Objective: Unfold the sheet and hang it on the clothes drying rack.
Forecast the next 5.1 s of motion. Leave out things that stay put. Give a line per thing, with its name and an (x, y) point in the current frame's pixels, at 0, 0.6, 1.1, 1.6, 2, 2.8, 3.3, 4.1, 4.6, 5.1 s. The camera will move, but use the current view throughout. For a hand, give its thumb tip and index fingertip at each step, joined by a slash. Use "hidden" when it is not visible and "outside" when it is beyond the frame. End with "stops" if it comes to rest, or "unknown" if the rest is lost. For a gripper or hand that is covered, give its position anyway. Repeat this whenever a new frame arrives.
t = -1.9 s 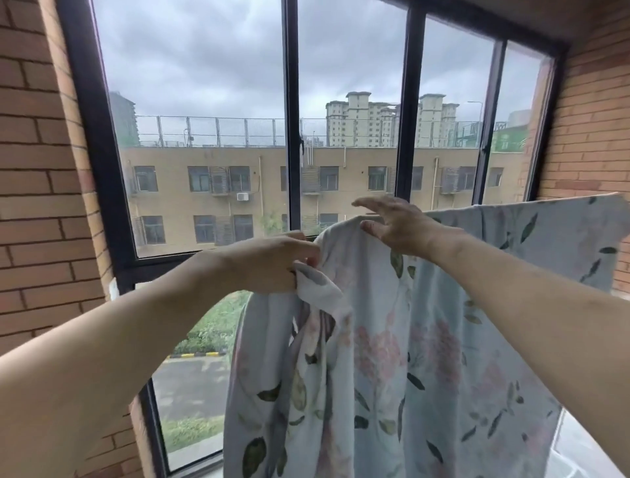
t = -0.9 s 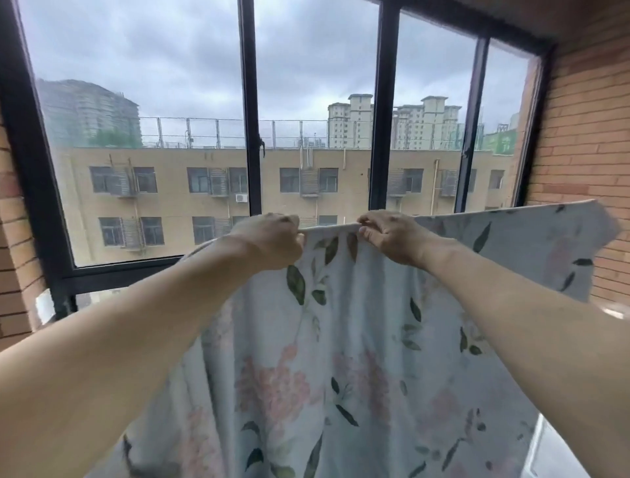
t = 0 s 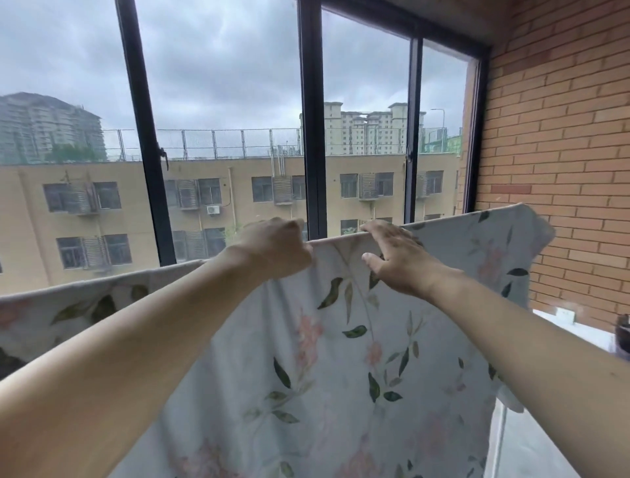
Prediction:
white floral sheet: (295, 365) (421, 303) (504, 286) (480, 278) (511, 273) (574, 263) (578, 259) (541, 238) (550, 233) (561, 237)
left hand: (303, 239)/(297, 233) (451, 201)/(439, 194) (550, 218)/(537, 213) (549, 257)/(544, 259) (542, 261)/(525, 259) (540, 263)/(541, 263) (545, 248)/(544, 247) (540, 185)/(528, 188) (546, 184)/(533, 184) (556, 220)/(553, 220)
right hand: (363, 251)/(361, 222) (494, 222)/(490, 202) (590, 234)/(582, 223) (552, 241)/(545, 248) (538, 233)/(533, 236) (550, 233)/(551, 248) (530, 219)/(531, 215) (527, 203)/(527, 199) (533, 208)/(528, 204) (533, 214)/(530, 208)

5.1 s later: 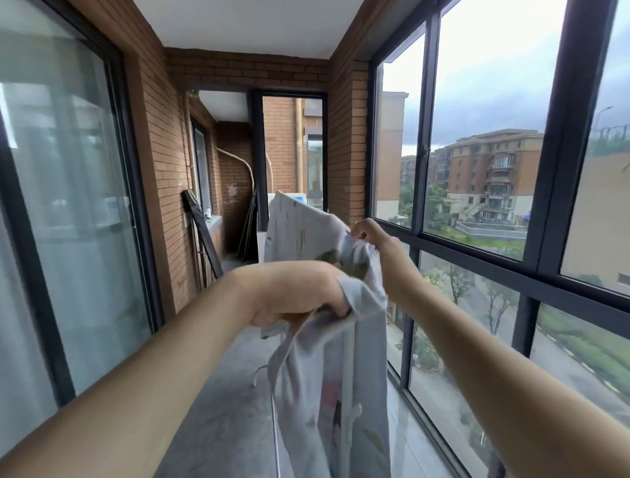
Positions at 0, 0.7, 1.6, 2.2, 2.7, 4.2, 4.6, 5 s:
white floral sheet: (320, 340) (344, 341) (370, 386) (325, 366) (314, 343) (290, 353) (267, 311) (266, 315)
left hand: (357, 315)/(359, 309) (353, 219)/(353, 239) (415, 296)/(404, 298) (423, 299)/(420, 287) (392, 434)/(382, 399) outside (306, 345)/(313, 357) (291, 253)/(309, 235)
right hand: (346, 254)/(350, 240) (394, 257)/(372, 253) (489, 355)/(486, 335) outside (551, 467)/(509, 423) outside/(511, 442) (344, 304)/(387, 279) (317, 239)/(348, 225)

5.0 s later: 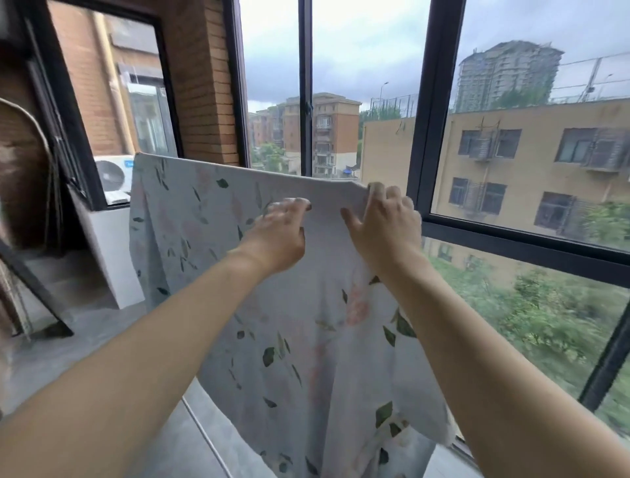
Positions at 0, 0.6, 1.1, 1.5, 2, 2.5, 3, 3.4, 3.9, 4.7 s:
white floral sheet: (285, 306) (267, 262) (241, 249) (207, 231) (189, 219) (161, 213) (157, 207) (150, 197) (146, 193) (134, 195)
left hand: (295, 226)/(306, 201) (276, 197)/(301, 167) (234, 180)/(249, 157) (199, 172)/(217, 154) (170, 168)/(191, 150) (154, 162)/(173, 149) (149, 163)/(162, 148) (134, 160)/(147, 146) (133, 159)/(144, 148) (144, 187)/(154, 198)
right hand: (347, 204)/(374, 185) (349, 174)/(363, 184) (279, 173)/(296, 177) (224, 162)/(233, 168) (199, 164)/(205, 164) (175, 162)/(187, 159) (162, 160)/(173, 156) (143, 153)/(153, 153) (137, 151)/(147, 150) (143, 158)/(146, 163)

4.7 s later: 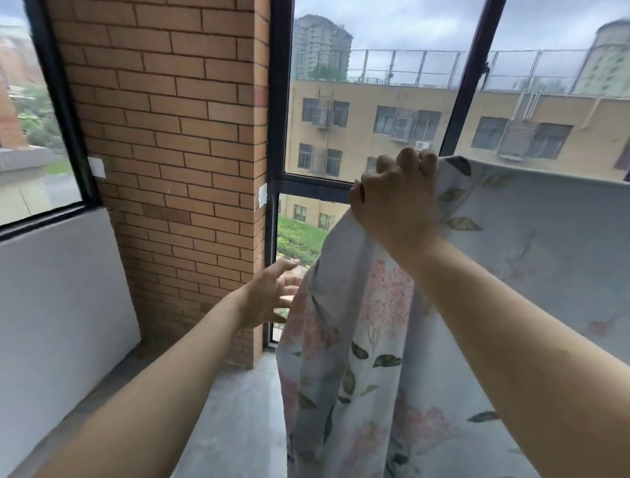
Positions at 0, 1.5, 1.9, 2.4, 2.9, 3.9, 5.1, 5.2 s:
white floral sheet: (423, 330) (402, 361) (399, 348) (417, 351) (402, 366) (410, 390) (393, 360) (388, 358)
left hand: (302, 266)/(311, 289) (282, 264)/(281, 272) (280, 238)/(271, 246) (260, 229)/(255, 227) (274, 212)/(275, 216) (211, 221)/(208, 226) (205, 216)/(204, 227) (198, 200)/(200, 212)
right hand: (369, 186)/(383, 201) (371, 186)/(384, 184) (259, 270)/(280, 253) (252, 269)/(257, 261) (226, 255)/(238, 241) (173, 250)/(184, 268) (212, 253)/(204, 259) (220, 247)/(220, 247)

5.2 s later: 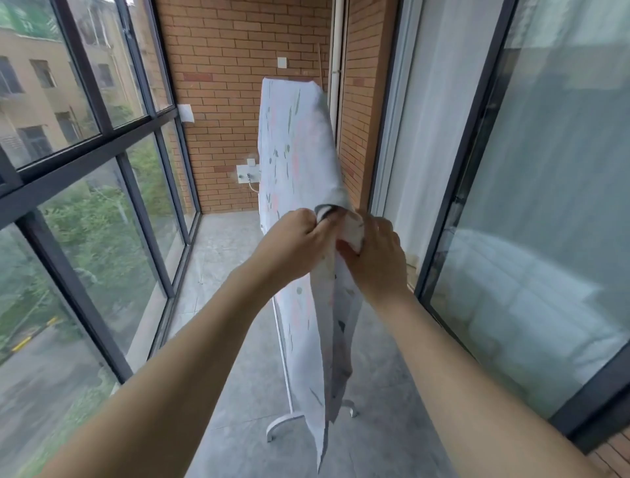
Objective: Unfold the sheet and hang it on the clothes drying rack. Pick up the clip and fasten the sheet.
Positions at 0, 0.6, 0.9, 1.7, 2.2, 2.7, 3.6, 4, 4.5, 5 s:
white floral sheet: (310, 217) (335, 225) (323, 221) (337, 227) (368, 196) stops
left hand: (339, 207)/(315, 247) (366, 310)/(374, 304) (351, 309)/(351, 314) (338, 309)/(340, 309) (227, 268)/(231, 272) (193, 224)/(197, 228) (212, 159)/(215, 162) (214, 145)/(217, 148) (229, 123)/(231, 126) (248, 116)/(251, 115)
right hand: (337, 237)/(356, 214) (429, 219)/(419, 219) (414, 231)/(412, 221) (424, 245)/(434, 226) (272, 267)/(270, 252) (227, 229)/(227, 219) (236, 163)/(236, 159) (232, 147)/(233, 144) (240, 115)/(243, 110) (256, 88)/(260, 74)

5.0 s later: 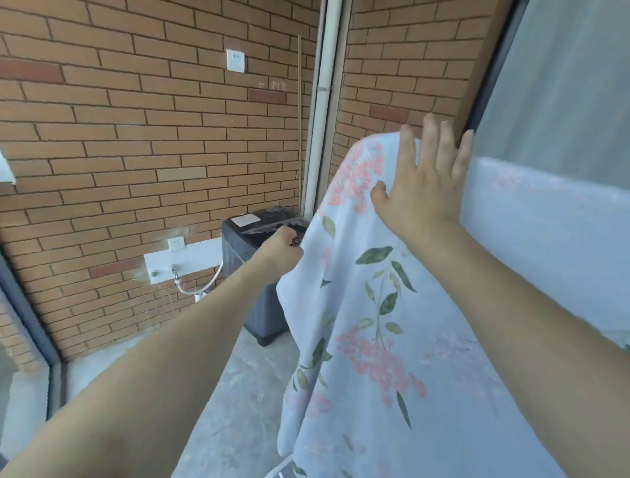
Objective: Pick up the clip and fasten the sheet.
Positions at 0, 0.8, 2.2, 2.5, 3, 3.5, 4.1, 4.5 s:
white floral sheet: (443, 320) (400, 312) (418, 292) (407, 286) (383, 268) (321, 243) hidden hidden
left hand: (298, 252)/(295, 239) (293, 204)/(289, 203) (355, 141)/(360, 154) (351, 147)/(348, 159) (304, 192)/(308, 202) (241, 200)/(245, 201) (269, 220)/(271, 221) (306, 227)/(312, 227)
right hand: (384, 185)/(413, 133) (404, 174)/(437, 142) (416, 161)/(437, 148) (413, 162)/(432, 147) (344, 164)/(357, 141) (259, 196)/(265, 183) (292, 236)/(300, 229) (319, 246)/(328, 242)

